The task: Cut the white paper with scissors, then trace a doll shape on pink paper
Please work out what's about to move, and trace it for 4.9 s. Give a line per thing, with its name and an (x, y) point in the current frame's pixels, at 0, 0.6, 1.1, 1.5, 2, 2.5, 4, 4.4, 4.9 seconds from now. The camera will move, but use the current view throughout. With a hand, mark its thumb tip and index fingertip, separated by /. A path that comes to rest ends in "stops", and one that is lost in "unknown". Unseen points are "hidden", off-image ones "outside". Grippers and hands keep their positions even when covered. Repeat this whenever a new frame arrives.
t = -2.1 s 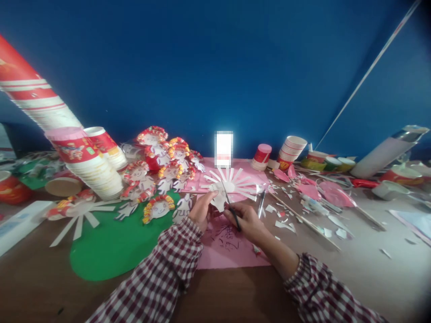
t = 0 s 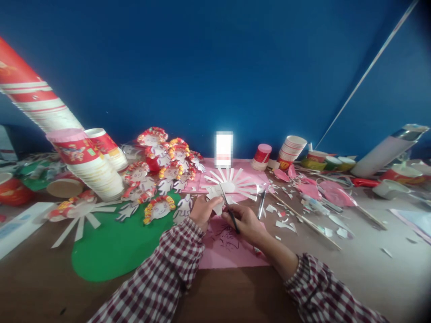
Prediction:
black-handled scissors: (228, 205) (228, 206) (236, 196) (249, 190) (245, 195) (252, 192) (246, 194) (246, 194) (227, 208)
white paper cutout: (215, 195) (215, 195) (214, 191) (227, 196) (227, 195) (232, 192) (229, 192) (228, 192) (205, 177)
left hand: (224, 197)/(223, 196) (224, 196)/(222, 200) (224, 197)/(221, 195) (228, 206)/(226, 201) (226, 199)/(222, 195) (220, 189)/(220, 194) (229, 196)/(224, 199) (228, 198)/(223, 202) (207, 183)/(203, 189)
right hand: (222, 217)/(222, 217) (224, 216)/(227, 221) (228, 207)/(228, 204) (239, 199)/(241, 190) (237, 205)/(238, 191) (242, 199)/(243, 190) (236, 202)/(240, 190) (236, 199)/(240, 189) (223, 221)/(222, 214)

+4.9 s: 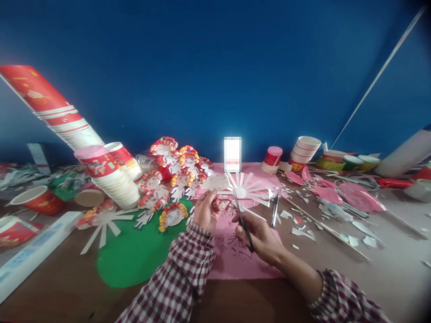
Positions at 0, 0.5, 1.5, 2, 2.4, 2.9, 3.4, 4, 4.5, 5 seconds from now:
black-handled scissors: (240, 215) (261, 201) (267, 198) (267, 197) (267, 197) (267, 197) (268, 197) (268, 197) (269, 198) (253, 204)
white paper cutout: (216, 184) (233, 193) (239, 197) (239, 198) (239, 198) (239, 199) (239, 199) (239, 200) (238, 202) (227, 192)
left hand: (219, 191)/(215, 196) (234, 199)/(228, 205) (241, 204)/(235, 207) (241, 204)/(235, 210) (242, 204)/(235, 210) (242, 204)/(236, 211) (242, 205)/(238, 213) (243, 206)/(241, 210) (245, 208)/(243, 207) (232, 198)/(230, 202)
right hand: (236, 229)/(234, 222) (248, 207)/(250, 199) (253, 205)/(258, 195) (253, 204)/(258, 195) (254, 204)/(258, 195) (254, 204)/(258, 195) (254, 204)/(258, 195) (254, 204)/(259, 195) (255, 204)/(259, 195) (245, 213)/(241, 207)

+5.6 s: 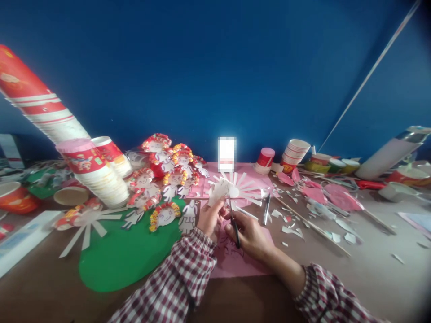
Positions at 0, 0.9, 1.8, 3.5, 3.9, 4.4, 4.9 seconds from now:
left hand: (226, 196)/(223, 207) (231, 200)/(230, 200) (232, 201)/(232, 203) unknown
right hand: (229, 228)/(226, 223) (229, 222)/(224, 215) (228, 222)/(225, 216) (231, 221)/(229, 220) (231, 220)/(228, 218) stops

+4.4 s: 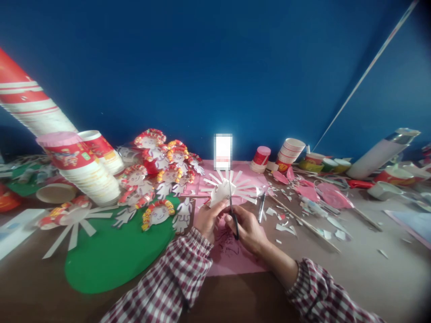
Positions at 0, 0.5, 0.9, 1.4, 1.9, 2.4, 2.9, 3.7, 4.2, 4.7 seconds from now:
white paper cutout: (222, 192) (221, 192) (221, 192) (223, 191) (226, 193) (228, 192) (228, 194) stops
left hand: (229, 199)/(228, 201) (227, 199)/(226, 198) (225, 198)/(223, 204) (224, 197)/(221, 207) (223, 196)/(222, 205) (222, 195)/(220, 199) stops
right hand: (226, 218)/(221, 214) (225, 219)/(222, 214) (225, 221)/(222, 216) (225, 222)/(223, 218) (225, 223)/(225, 221) (224, 223)/(224, 220) (224, 224)/(224, 221) (225, 226)/(227, 226) stops

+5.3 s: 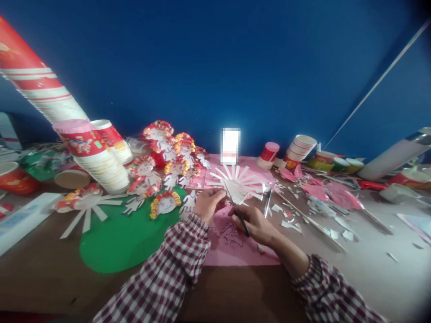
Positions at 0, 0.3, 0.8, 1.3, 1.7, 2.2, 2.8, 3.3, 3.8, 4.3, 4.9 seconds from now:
black-handled scissors: (234, 208) (234, 208) (234, 205) (237, 203) (237, 201) stops
right hand: (231, 220)/(231, 221) (230, 220)/(233, 221) (230, 219)/(233, 221) (232, 215)/(232, 215) (233, 214)/(236, 216) (233, 212)/(233, 212) (235, 210)/(232, 210) (236, 210)/(232, 210) (236, 210)/(233, 212) (237, 209)/(239, 216) (236, 209)/(232, 210)

